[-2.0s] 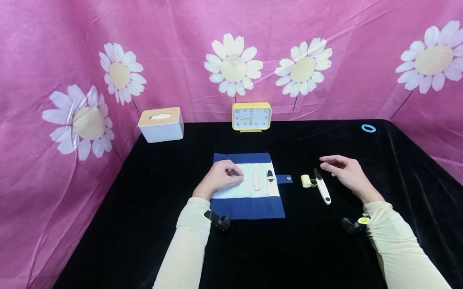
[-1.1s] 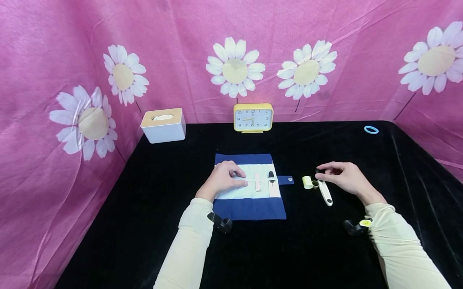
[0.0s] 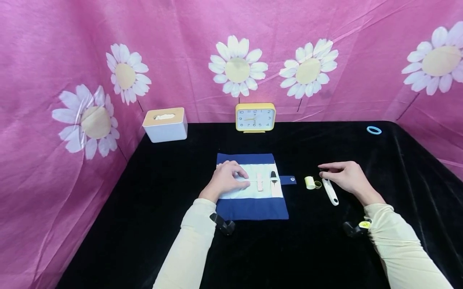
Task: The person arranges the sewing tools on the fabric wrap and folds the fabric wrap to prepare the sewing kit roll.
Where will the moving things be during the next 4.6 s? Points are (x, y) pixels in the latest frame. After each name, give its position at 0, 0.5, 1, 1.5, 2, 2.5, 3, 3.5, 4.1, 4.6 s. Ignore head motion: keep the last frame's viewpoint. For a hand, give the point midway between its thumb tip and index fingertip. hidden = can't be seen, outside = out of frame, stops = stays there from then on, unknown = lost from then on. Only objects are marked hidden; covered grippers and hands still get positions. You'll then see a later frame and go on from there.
thread snips with pale handle and black tip: (329, 189) (326, 181) (297, 173) (268, 170) (256, 164) (254, 164) (253, 165) (253, 166) (253, 167) (252, 174)
right hand: (327, 171) (327, 162) (299, 153) (273, 152) (264, 146) (263, 147) (260, 151) (258, 153) (257, 154) (256, 160)

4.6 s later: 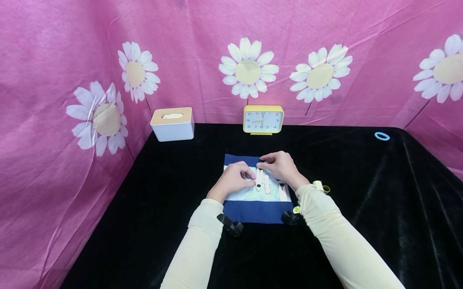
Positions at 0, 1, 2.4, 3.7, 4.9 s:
thread snips with pale handle and black tip: (260, 177) (259, 186) stops
left hand: (260, 182) (259, 182) (258, 182) (257, 182) (247, 181)
right hand: (265, 162) (263, 172) (263, 173) (263, 178) (332, 175)

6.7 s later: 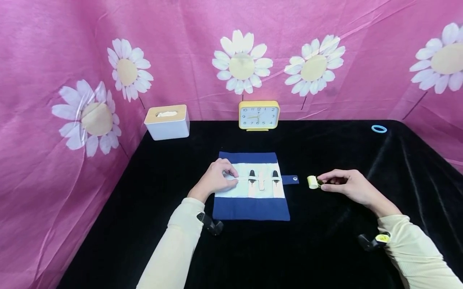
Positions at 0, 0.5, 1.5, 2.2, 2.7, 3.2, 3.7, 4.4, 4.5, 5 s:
gold thimble ring: (320, 183) (323, 169) (243, 169) (242, 171) (241, 175) stops
left hand: (241, 181) (241, 180) (241, 178) (242, 177) (242, 177) (243, 177) (242, 177) (238, 177) (234, 176) (228, 177)
right hand: (328, 184) (329, 171) (247, 171) (248, 172) (248, 173) (249, 173) (250, 174) (254, 167) (258, 162) (315, 166)

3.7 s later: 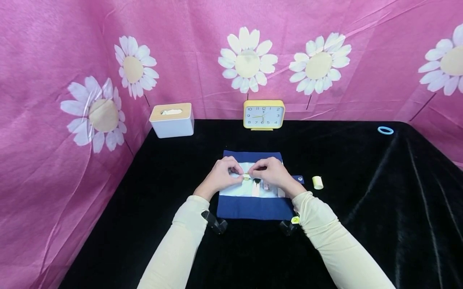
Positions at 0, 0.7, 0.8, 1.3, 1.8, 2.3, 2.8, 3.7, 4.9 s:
pale yellow thread spool: (318, 182) (318, 182) (318, 182) (318, 182) (318, 182) (318, 182) (316, 184) (273, 160) (233, 167)
left hand: (246, 177) (243, 177) (238, 176) (232, 177) (232, 177) (232, 178) (232, 180) (232, 178) (230, 177)
right hand: (254, 174) (259, 167) (263, 163) (321, 168) (330, 182) (330, 186) (327, 184) (281, 162) (239, 165)

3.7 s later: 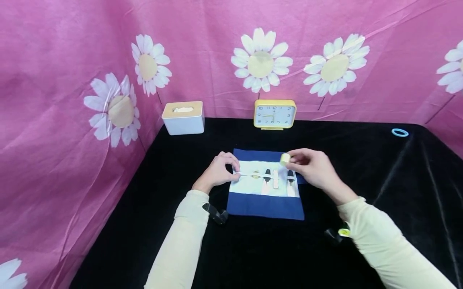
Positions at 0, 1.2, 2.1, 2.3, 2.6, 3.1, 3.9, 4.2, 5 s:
pale yellow thread spool: (285, 159) (244, 165) (242, 166) (242, 166) (242, 168) stops
right hand: (293, 161) (250, 163) (249, 166) (249, 166) (250, 167) (250, 168) (248, 167) (247, 173) (246, 174)

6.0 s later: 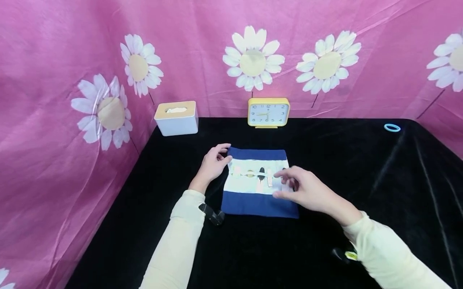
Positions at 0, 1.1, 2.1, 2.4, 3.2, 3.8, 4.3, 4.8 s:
thread snips with pale handle and black tip: (260, 180) (260, 180) (268, 178) (272, 180) (275, 193) stops
gold thimble ring: (250, 173) (250, 173) (253, 173) (256, 179) (260, 199) (260, 198) (260, 198) (263, 199)
pale yellow thread spool: (238, 170) (238, 170) (240, 173) (245, 186) (256, 211) (255, 211) (254, 210) (261, 213)
navy and pale green fabric wrap: (258, 181) (260, 182) (266, 179) (267, 183) (269, 198) stops
left hand: (235, 151) (235, 149) (232, 144) (228, 159) (233, 199) (243, 177) stops
right hand: (280, 187) (298, 210) (312, 195) (318, 186) (313, 180) (319, 186) (316, 185) (315, 173)

